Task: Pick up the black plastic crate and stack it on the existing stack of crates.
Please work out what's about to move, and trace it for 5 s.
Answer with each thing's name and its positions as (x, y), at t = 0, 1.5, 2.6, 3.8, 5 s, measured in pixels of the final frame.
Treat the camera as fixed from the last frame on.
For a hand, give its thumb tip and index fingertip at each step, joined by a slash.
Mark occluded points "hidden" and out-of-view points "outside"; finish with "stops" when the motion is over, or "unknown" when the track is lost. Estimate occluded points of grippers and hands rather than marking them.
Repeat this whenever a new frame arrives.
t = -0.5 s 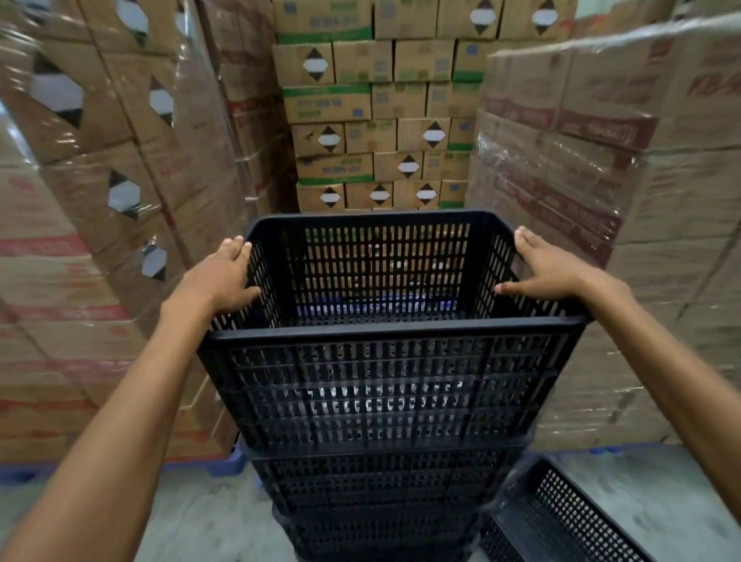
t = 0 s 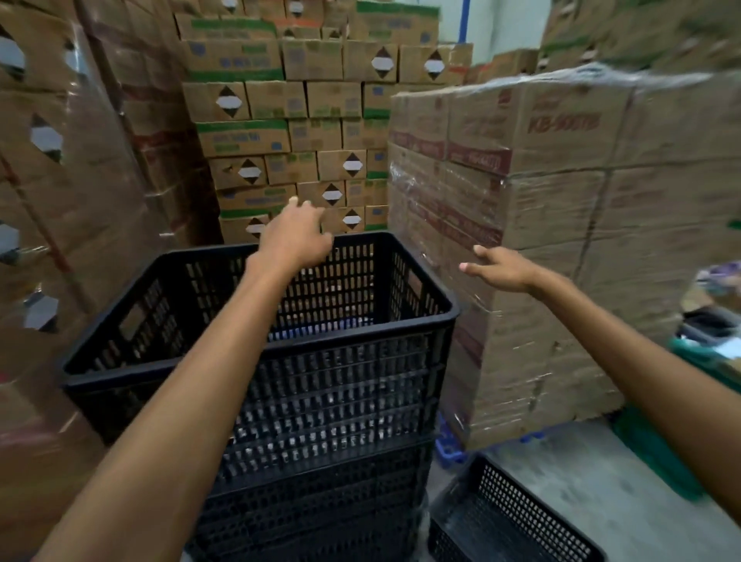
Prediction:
black plastic crate: (509, 527) (511, 552) (674, 282) (246, 85) hidden
left hand: (328, 233)/(322, 209) (460, 493)/(451, 489) (514, 246)/(504, 244) outside unknown
right hand: (458, 264)/(476, 248) outside outside outside unknown

